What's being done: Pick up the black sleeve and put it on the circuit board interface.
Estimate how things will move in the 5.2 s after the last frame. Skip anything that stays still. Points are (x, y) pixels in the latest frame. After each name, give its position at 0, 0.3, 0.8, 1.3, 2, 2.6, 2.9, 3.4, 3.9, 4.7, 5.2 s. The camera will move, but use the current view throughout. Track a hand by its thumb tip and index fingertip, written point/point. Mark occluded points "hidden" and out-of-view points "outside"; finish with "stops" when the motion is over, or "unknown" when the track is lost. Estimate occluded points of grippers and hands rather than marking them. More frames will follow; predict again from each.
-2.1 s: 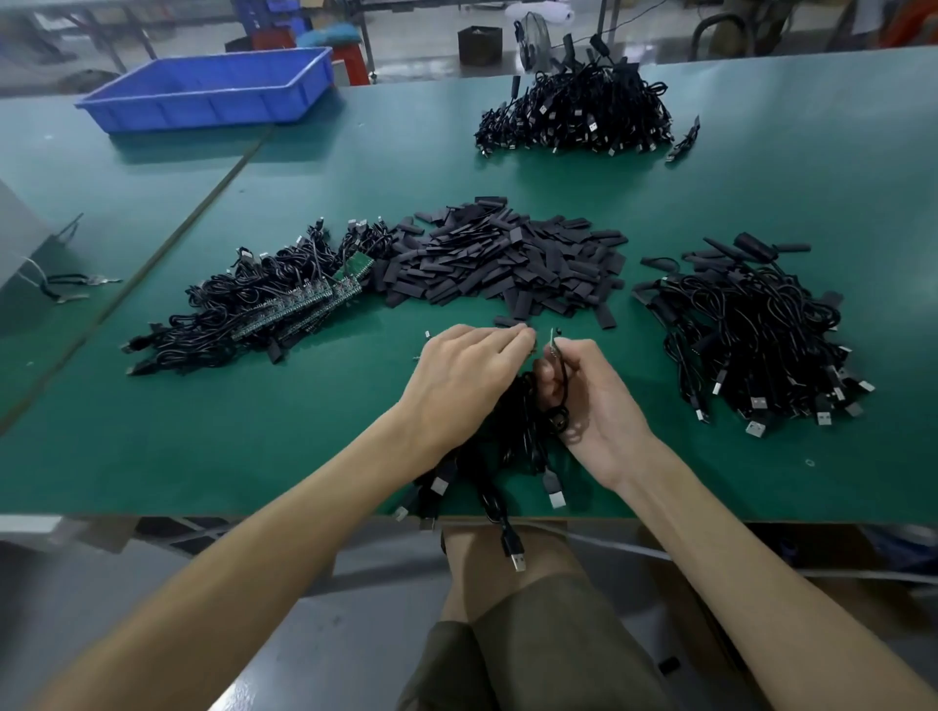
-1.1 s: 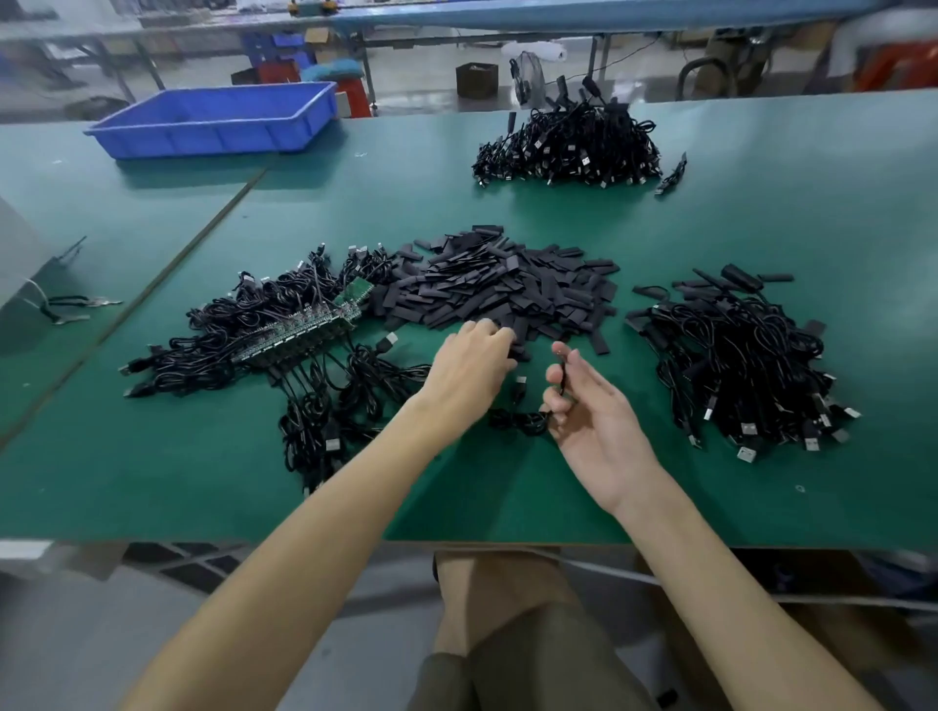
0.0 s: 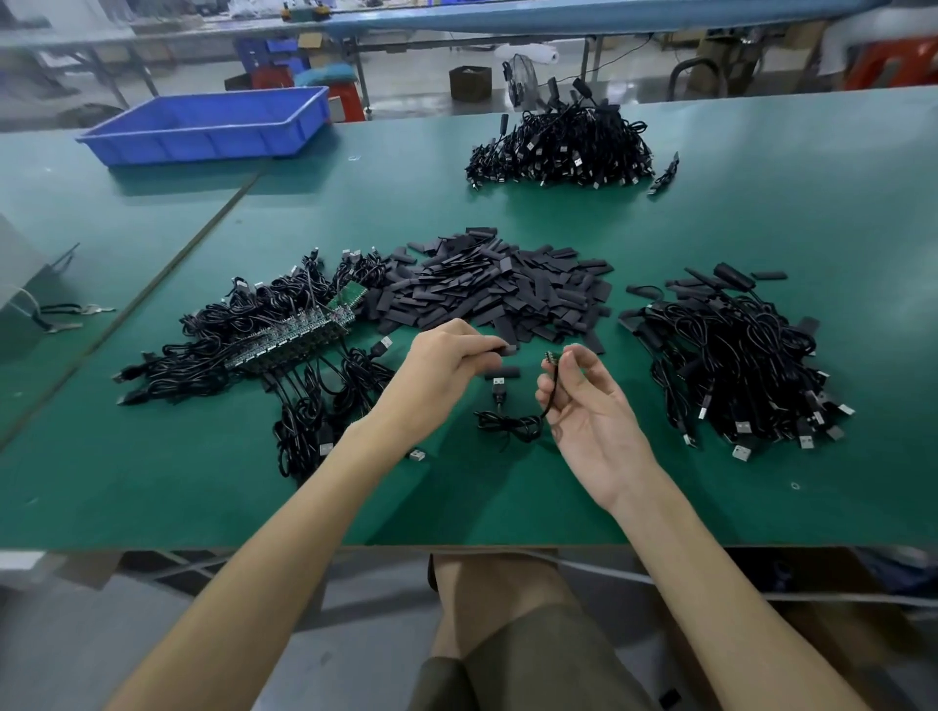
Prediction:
black USB cable with small circuit board: (519, 425) (520, 426) (521, 427) (512, 435) (480, 429) (499, 439) (500, 445) (501, 447) stops
flat black sleeve: (506, 349) (510, 372) (506, 371) (494, 375) (462, 387) (451, 412) (443, 417) (448, 425) (449, 429) (460, 437) (455, 429)
left hand: (491, 358)/(504, 345) (497, 378)/(508, 365) (495, 377)/(502, 361) (485, 382)/(497, 367) (458, 384)/(465, 387) (454, 400)/(461, 422) (450, 394)/(455, 450) (461, 411)/(456, 451) (464, 413)/(461, 452) (469, 429)/(468, 458) (464, 420)/(468, 449)
right hand: (559, 360)/(563, 351) (559, 364)/(568, 361) (539, 372)/(554, 371) (519, 391)/(541, 389) (485, 420)/(487, 382) (496, 409)/(485, 399) (492, 412)/(483, 405) (482, 421)/(482, 417) (475, 424)/(483, 420) (475, 433)/(481, 428) (478, 432)/(477, 414)

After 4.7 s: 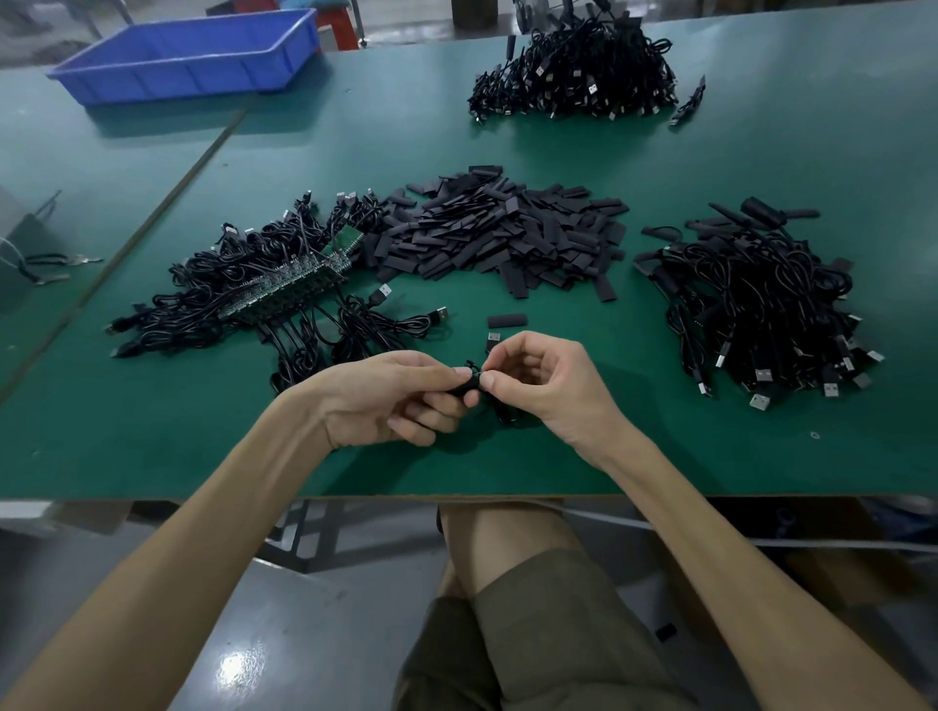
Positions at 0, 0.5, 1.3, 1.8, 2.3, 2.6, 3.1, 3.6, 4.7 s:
black USB cable with small circuit board: (506, 409) (507, 401) (506, 392) (505, 394) (517, 387) (561, 358) (678, 263) (683, 298) hidden
flat black sleeve: (465, 384) (460, 375) (465, 359) (471, 354) (515, 293) (553, 295) hidden hidden hidden
left hand: (475, 377)/(474, 406) (469, 368)/(473, 397) (454, 344)/(492, 381) (447, 344)/(477, 347) (494, 367)/(499, 353) (561, 384)/(548, 398) (690, 240)/(666, 290) (496, 231)/(502, 201) (430, 351)/(399, 303)
right hand: (481, 381)/(487, 376) (484, 380)/(483, 361) (497, 361)/(491, 344) (496, 365)/(493, 352) (532, 334)/(528, 320) (561, 309)/(553, 308) (550, 333)/(543, 312) (539, 331)/(526, 322) (529, 339)/(511, 332)

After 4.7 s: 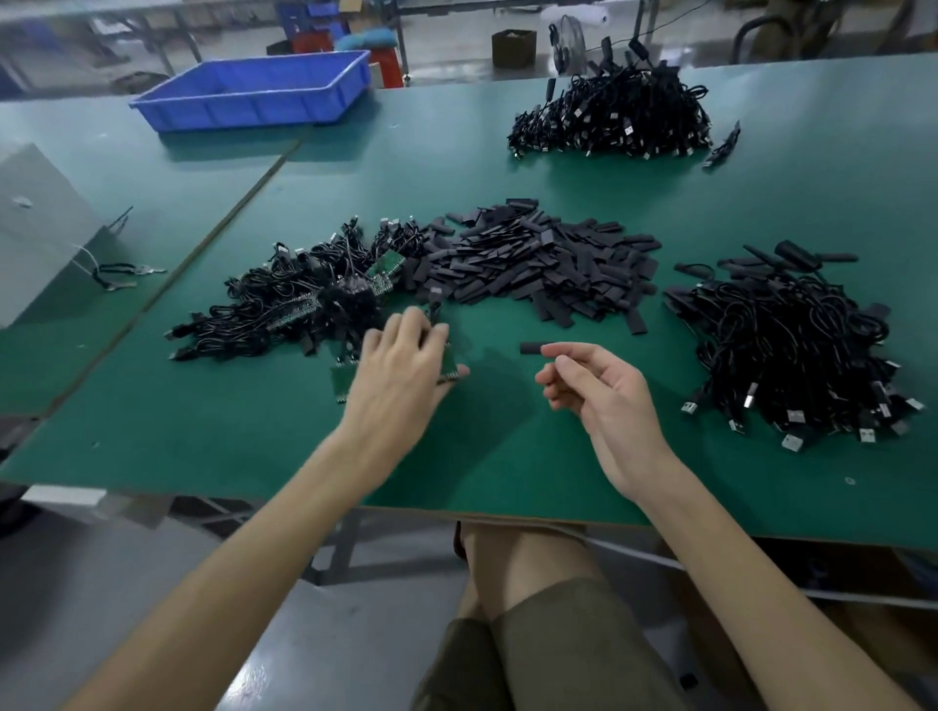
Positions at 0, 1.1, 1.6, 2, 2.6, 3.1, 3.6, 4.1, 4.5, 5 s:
row of green circuit boards with cables: (366, 337) (410, 365) (408, 376) (367, 352) (379, 369) stops
black USB cable with small circuit board: hidden (478, 342) (480, 344) (508, 344) (513, 328) (606, 349) (598, 333) (623, 342) (628, 346) (627, 350)
flat black sleeve: (531, 349) (531, 349) (531, 349) (531, 349) (531, 349) (534, 349) (522, 352) (521, 355) (520, 363) (517, 369)
left hand: (463, 373)/(436, 325) (490, 399)/(505, 381) (486, 398)/(507, 381) (407, 382)/(423, 360) (489, 335)/(517, 298) (529, 349)/(528, 331) (506, 353)/(511, 339) (501, 360)/(512, 343) (503, 368)/(510, 352) (502, 377)/(507, 360)
right hand: (560, 367)/(544, 358) (503, 413)/(517, 409) (503, 414)/(517, 409) (540, 372)/(548, 369) (513, 391)/(528, 368) (533, 371)/(560, 365) (542, 368)/(546, 339) (561, 355)/(567, 353) (561, 355)/(565, 356) (546, 364)/(560, 366)

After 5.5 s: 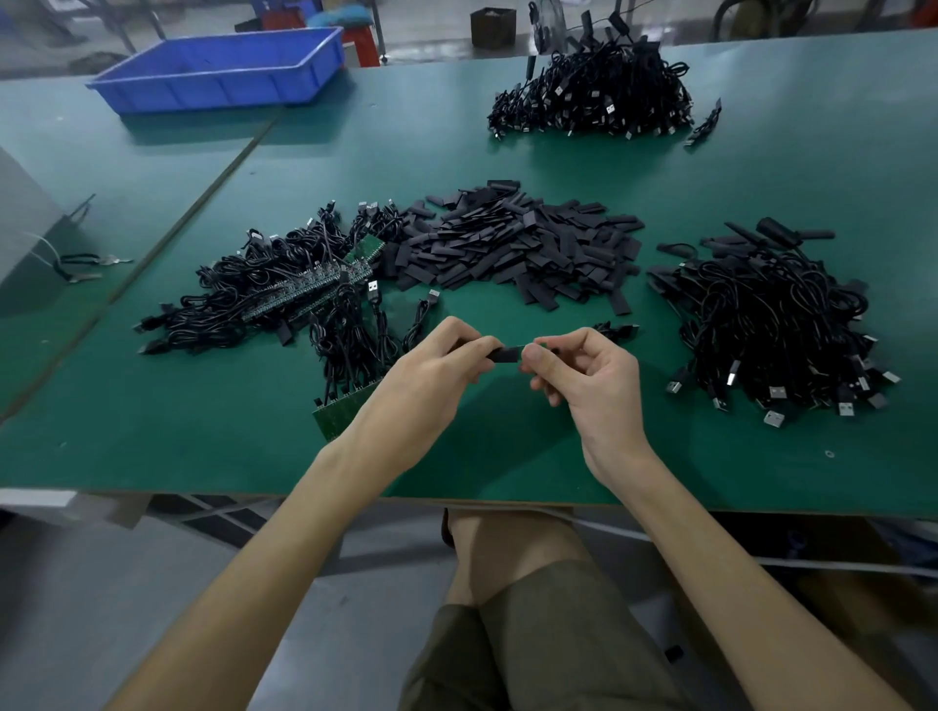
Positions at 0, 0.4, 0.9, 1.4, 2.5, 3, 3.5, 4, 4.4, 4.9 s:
black USB cable with small circuit board: (607, 333) (593, 335) (584, 339) (569, 342) (543, 389) (557, 383) (560, 391) (532, 403) stops
flat black sleeve: (504, 355) (497, 355) (495, 361) (499, 360) (482, 399) (462, 402) (464, 413) stops
left hand: (481, 364)/(494, 345) (495, 368)/(494, 337) (484, 376)/(490, 358) (449, 374)/(482, 364) (476, 405)/(484, 426) (459, 409)/(464, 436) (464, 421)/(471, 441) (469, 418)/(474, 439) (457, 408)/(466, 423) (465, 411)/(469, 426)
right hand: (530, 349)/(540, 351) (524, 347)/(518, 350) (516, 357)/(515, 355) (515, 354)/(521, 350) (489, 395)/(487, 383) (482, 393)/(480, 384) (477, 408)/(477, 401) (475, 415)/(470, 398) (477, 410)/(481, 401) (475, 421)/(480, 405)

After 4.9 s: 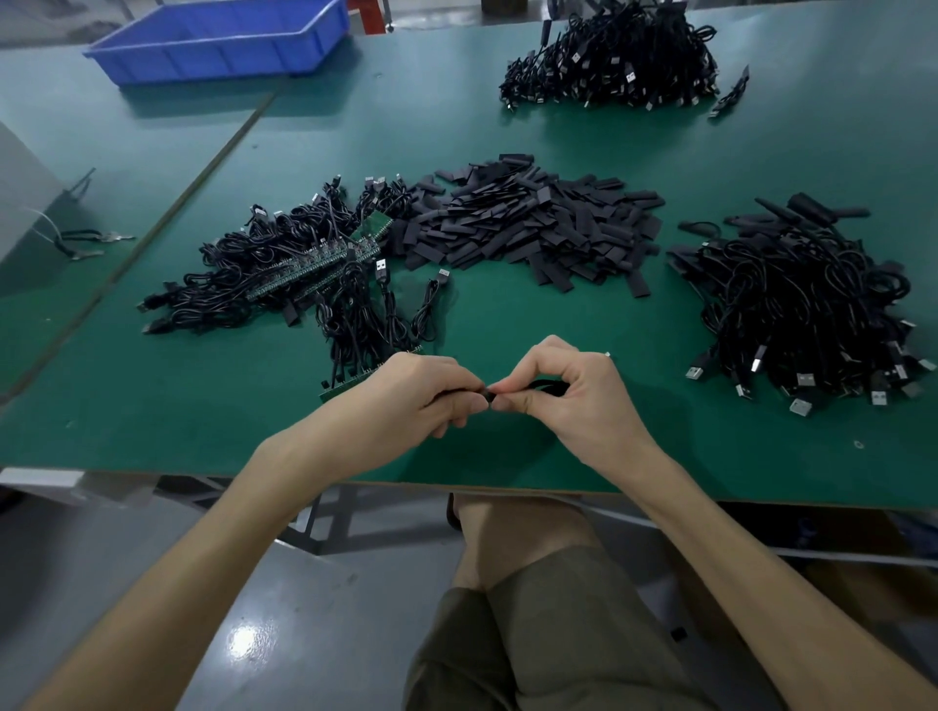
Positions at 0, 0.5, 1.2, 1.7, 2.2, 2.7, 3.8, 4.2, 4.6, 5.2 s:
row of green circuit boards with cables: (362, 331) (362, 331) (362, 331) (353, 303) (362, 311) (375, 328) (417, 321) (421, 323) (358, 301) (354, 330)
black USB cable with small circuit board: (550, 387) (549, 386) (568, 374) (669, 297) (719, 326) (735, 309) hidden hidden hidden hidden
flat black sleeve: (484, 394) (484, 394) (496, 366) hidden hidden hidden hidden hidden hidden hidden
black USB cable with small circuit board: hidden hidden hidden hidden hidden hidden (476, 317) (484, 318) (513, 310) (519, 331)
left hand: (480, 395)/(483, 411) (479, 395)/(478, 412) (475, 353)/(506, 359) (433, 350)/(430, 326) (440, 363)/(425, 337) (406, 372)/(384, 363) (489, 354)/(487, 361) (495, 354)/(483, 358) (382, 360)/(375, 328) (554, 331)/(554, 335)
right hand: (490, 406)/(496, 390) (488, 407)/(494, 389) (512, 376)/(520, 371) (604, 278)/(607, 266) (710, 269)/(725, 260) (610, 350)/(613, 327) (505, 382)/(516, 372) (509, 371)/(520, 363) (565, 325)/(554, 308) (585, 310)/(574, 310)

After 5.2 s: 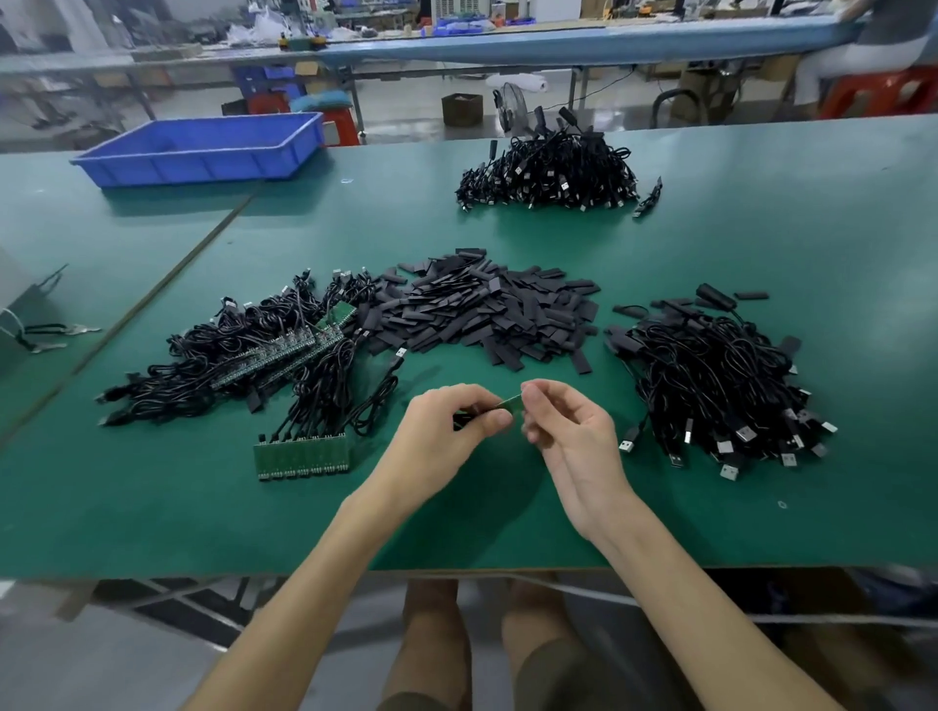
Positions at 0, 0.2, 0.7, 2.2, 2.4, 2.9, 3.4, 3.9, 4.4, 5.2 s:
black USB cable with small circuit board: (472, 413) (472, 399) (496, 468) (548, 475) (548, 477) (548, 489) (550, 492) (548, 505) stops
flat black sleeve: hidden hidden hidden (506, 390) (502, 390) (497, 388) (500, 389) (484, 402) (490, 411) (479, 412)
left hand: (505, 411)/(505, 415) (504, 398)/(504, 398) (459, 345)/(465, 339) (506, 395)/(493, 387) (498, 398)/(499, 386) (477, 396)/(497, 380) (478, 400)/(496, 378) (441, 412)/(481, 387) (445, 422)/(488, 397) (466, 419)/(484, 397)
right hand: (528, 393)/(521, 392) (510, 395)/(493, 382) (546, 383)/(520, 397) (540, 393)/(517, 392) (537, 393)/(514, 387) (524, 399)/(525, 404) (525, 402)/(526, 407) (507, 409)/(508, 419) (516, 406)/(514, 411) (511, 408)/(509, 419)

